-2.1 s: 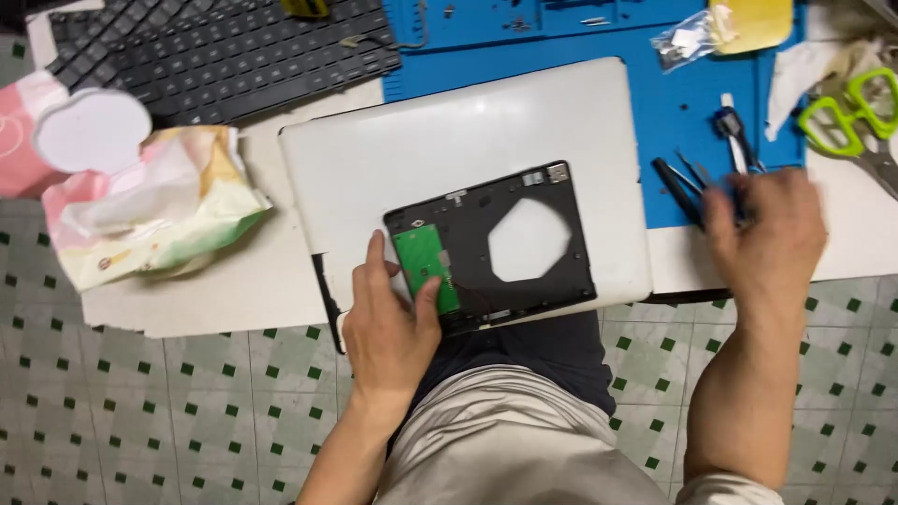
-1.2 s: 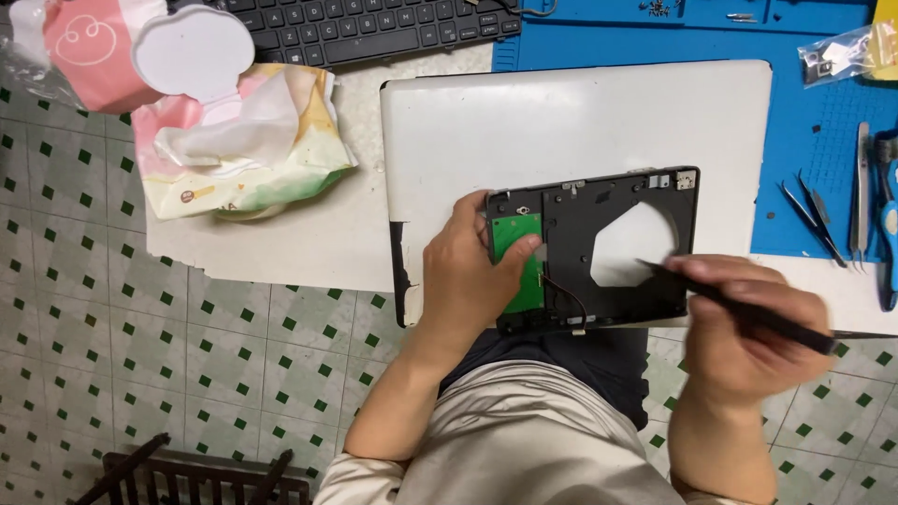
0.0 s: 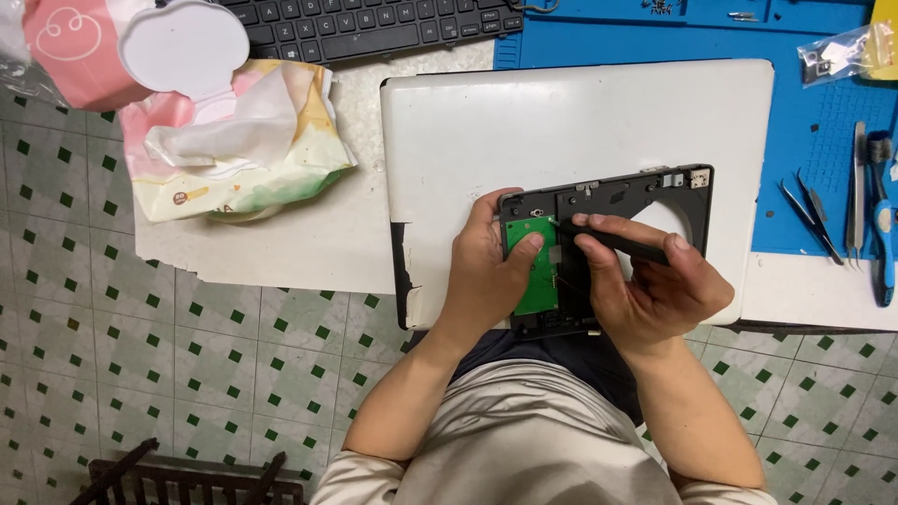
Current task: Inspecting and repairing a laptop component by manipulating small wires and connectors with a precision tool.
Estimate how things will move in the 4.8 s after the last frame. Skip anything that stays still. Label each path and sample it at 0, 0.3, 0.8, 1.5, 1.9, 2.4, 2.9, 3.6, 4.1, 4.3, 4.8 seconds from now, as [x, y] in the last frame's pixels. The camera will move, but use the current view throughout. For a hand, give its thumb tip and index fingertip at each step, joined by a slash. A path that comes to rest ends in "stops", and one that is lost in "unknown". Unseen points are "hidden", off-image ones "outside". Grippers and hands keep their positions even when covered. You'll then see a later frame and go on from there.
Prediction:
black precision screwdriver: [620, 243] [619, 242] [597, 235] [602, 237] [609, 234] [606, 236] [604, 241] [604, 255] [585, 249] [582, 250] [565, 248]
small silver screwdriver bit: [554, 224] [553, 225] hidden hidden hidden hidden [551, 231] [540, 236] [525, 231] [526, 232] hidden
right hand: [587, 239]/[675, 247] [586, 237]/[675, 245] [561, 236]/[616, 223] [571, 237]/[628, 231] [577, 237]/[639, 225] [579, 238]/[646, 230] [573, 249]/[639, 237] [586, 254]/[651, 251] [569, 252]/[628, 246] [572, 251]/[624, 246] [541, 250]/[589, 241]

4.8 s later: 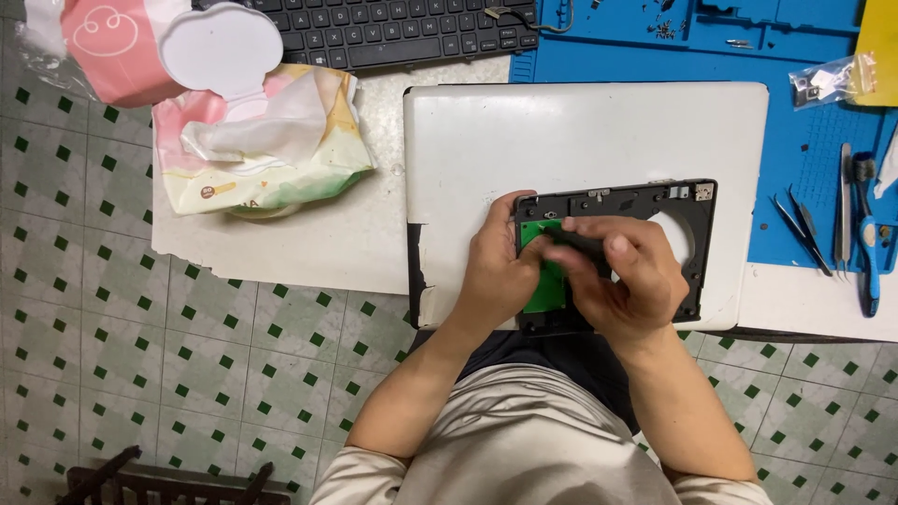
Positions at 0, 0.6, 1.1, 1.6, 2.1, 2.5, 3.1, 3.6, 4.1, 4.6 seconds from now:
black precision screwdriver: [584, 244] [587, 237] [587, 240] [623, 251] [634, 237] [634, 238] [612, 245] [608, 233] [612, 231] [639, 233]
right hand: [558, 247]/[609, 235] [561, 239]/[615, 231] [567, 244]/[616, 229] [603, 251]/[672, 251] [613, 233]/[684, 231] [608, 234]/[677, 228] [592, 246]/[633, 243] [590, 233]/[634, 225] [584, 232]/[636, 222] [609, 234]/[689, 211]

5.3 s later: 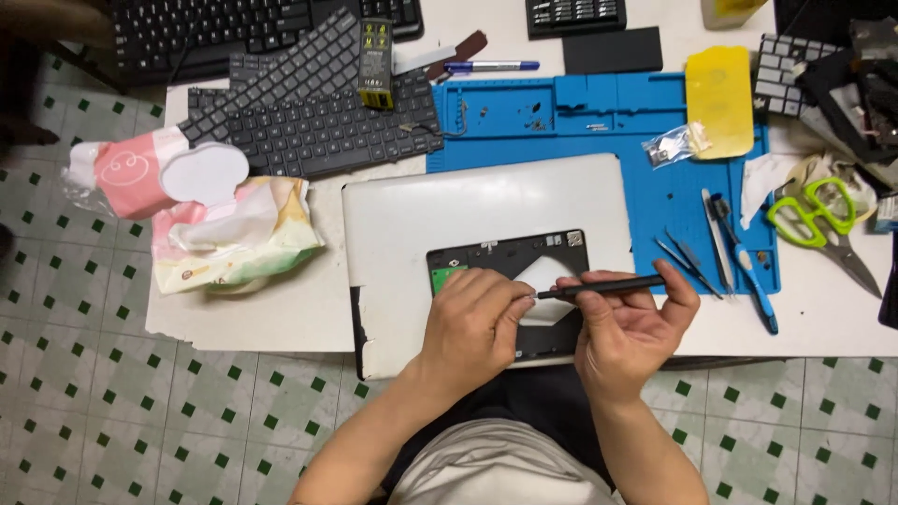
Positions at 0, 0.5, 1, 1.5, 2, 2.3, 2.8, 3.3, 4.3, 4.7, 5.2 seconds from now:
black precision screwdriver: [608, 286] [770, 265] [714, 310] [711, 318] [712, 317] [712, 317] [710, 321] [711, 314] [711, 310] [717, 298] [747, 238]
left hand: [535, 303]/[533, 298] [516, 50]/[517, 59] [534, 25]/[533, 22] [528, 31]/[536, 23] [534, 7]/[536, 4] [536, 8]/[539, 3] [538, 0]/[538, 2] [533, 0]/[539, 3] [529, 23]/[529, 15] [524, 27]/[525, 9] [521, 21]/[520, 7]
right hand: [582, 291]/[664, 264] [756, 256]/[846, 272] [717, 295]/[687, 284] [715, 309]/[686, 291] [716, 309]/[688, 293] [715, 308]/[687, 293] [712, 311]/[684, 293] [711, 302]/[685, 287] [694, 301]/[701, 282] [689, 290]/[707, 270] [729, 233]/[817, 230]

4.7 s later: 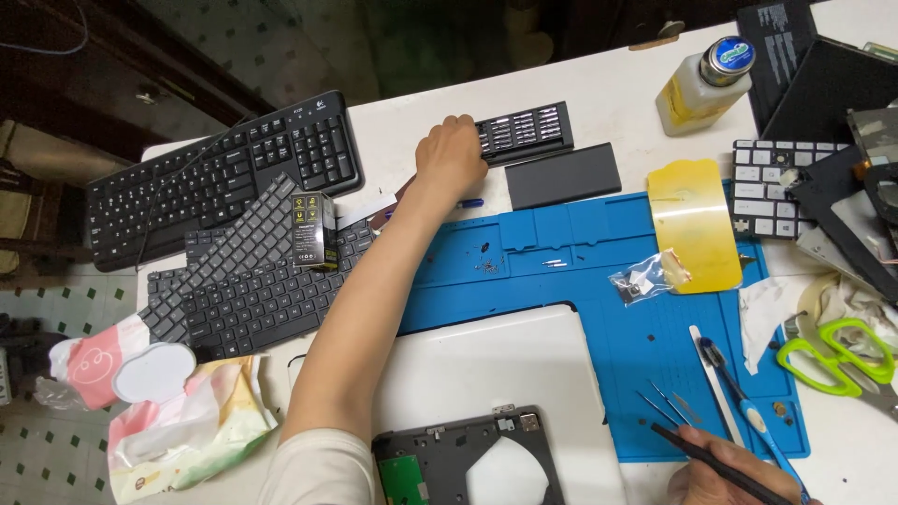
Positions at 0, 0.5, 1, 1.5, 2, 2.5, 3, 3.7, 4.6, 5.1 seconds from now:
black precision screwdriver: [728, 471] [727, 462] [755, 484] outside outside outside outside [426, 487] [402, 504] [388, 503]
small silver screwdriver bit: hidden hidden [510, 224] outside outside outside outside [383, 482] [372, 494] [364, 500]
left hand: [468, 159]/[467, 139] [464, 154]/[462, 137] [487, 218]/[492, 228] outside outside outside outside/[351, 498] outside/[359, 477] outside/[358, 483] outside/[360, 490]
right hand: [693, 454]/[711, 430] [709, 439]/[814, 479] [724, 456]/outside outside outside outside outside [425, 478]/[440, 499] [400, 489]/outside [387, 488]/outside

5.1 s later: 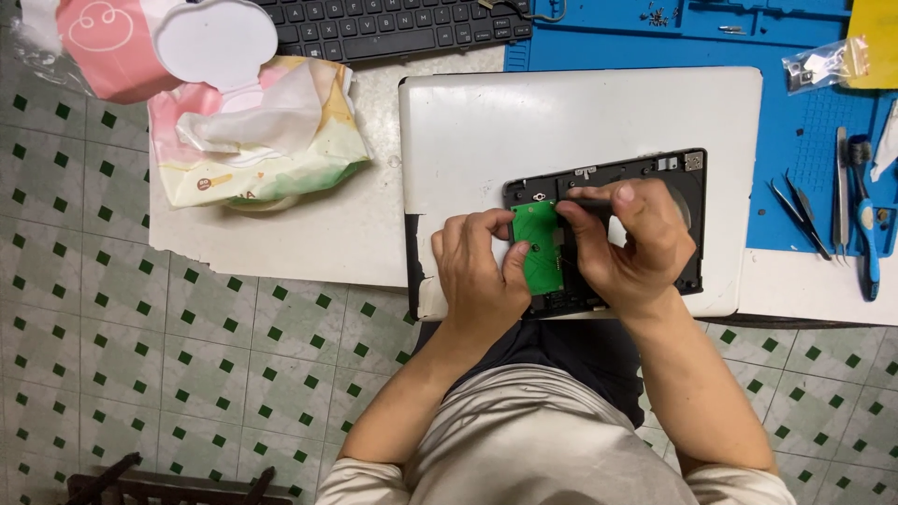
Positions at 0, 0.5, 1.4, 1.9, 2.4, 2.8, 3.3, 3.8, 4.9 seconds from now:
black precision screwdriver: [592, 205] [592, 216] [607, 217] [602, 208] [607, 198] [611, 195] [627, 190] [670, 205] outside
small silver screwdriver bit: [554, 205] [556, 209] [559, 209] [559, 203] [560, 199] [560, 196] [561, 194] [590, 209] [834, 235]
left hand: [526, 241]/[510, 217] [526, 243]/[510, 223] [524, 241]/[509, 224] [528, 239]/[508, 221] [526, 236]/[506, 220] [526, 236]/[509, 219] [544, 220]/[530, 190] [576, 207]/[582, 201] [770, 118]/[765, 121]
right hand: [569, 203]/[615, 194] [574, 210]/[617, 204] [580, 215]/[644, 207] [579, 208]/[636, 189] [584, 199]/[637, 178] [591, 196]/[652, 170] [603, 191]/[685, 165] [646, 207]/[755, 194] [880, 259]/outside

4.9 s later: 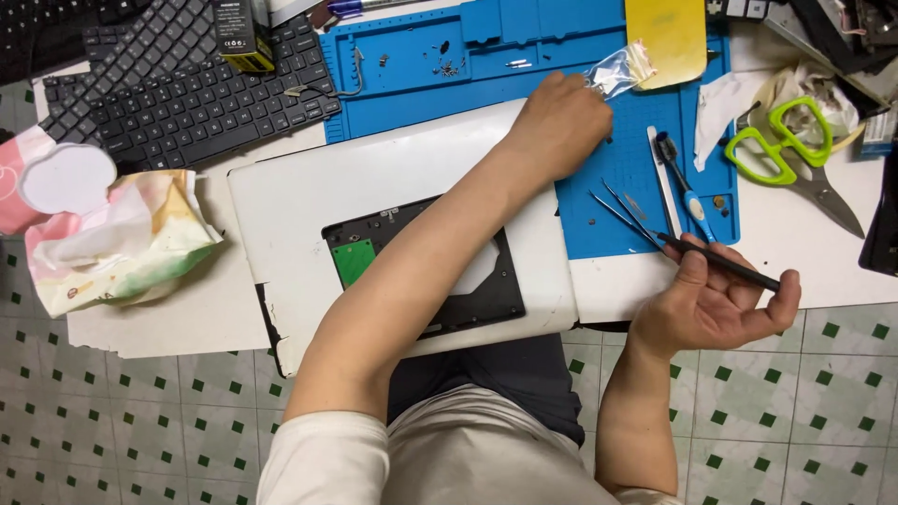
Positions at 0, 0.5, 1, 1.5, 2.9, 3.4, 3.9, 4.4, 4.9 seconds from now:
black plastic casing with green circuit board: [424, 272] [424, 272] [424, 272] [422, 268] [406, 270] stops
black precision screwdriver: [723, 262] [729, 260] [484, 300] [358, 257] [343, 268] [333, 262] [321, 259] [324, 267] [327, 268]
small silver screwdriver bit: [655, 234] [664, 234] [427, 271] [321, 255] [316, 261] hidden hidden hidden hidden
left hand: [595, 129]/[594, 132] [550, 99]/[559, 99] [327, 275]/[315, 250] [353, 273]/[353, 266] [341, 273]/[337, 277] stops
right hand: [704, 251]/[794, 278] [711, 244]/[794, 276] [482, 289]/[516, 320] [367, 261]/[357, 252] [351, 266]/[331, 267] [338, 260]/[323, 253] [330, 265]/[308, 255] [329, 265]/[319, 261] [333, 266]/[321, 261]

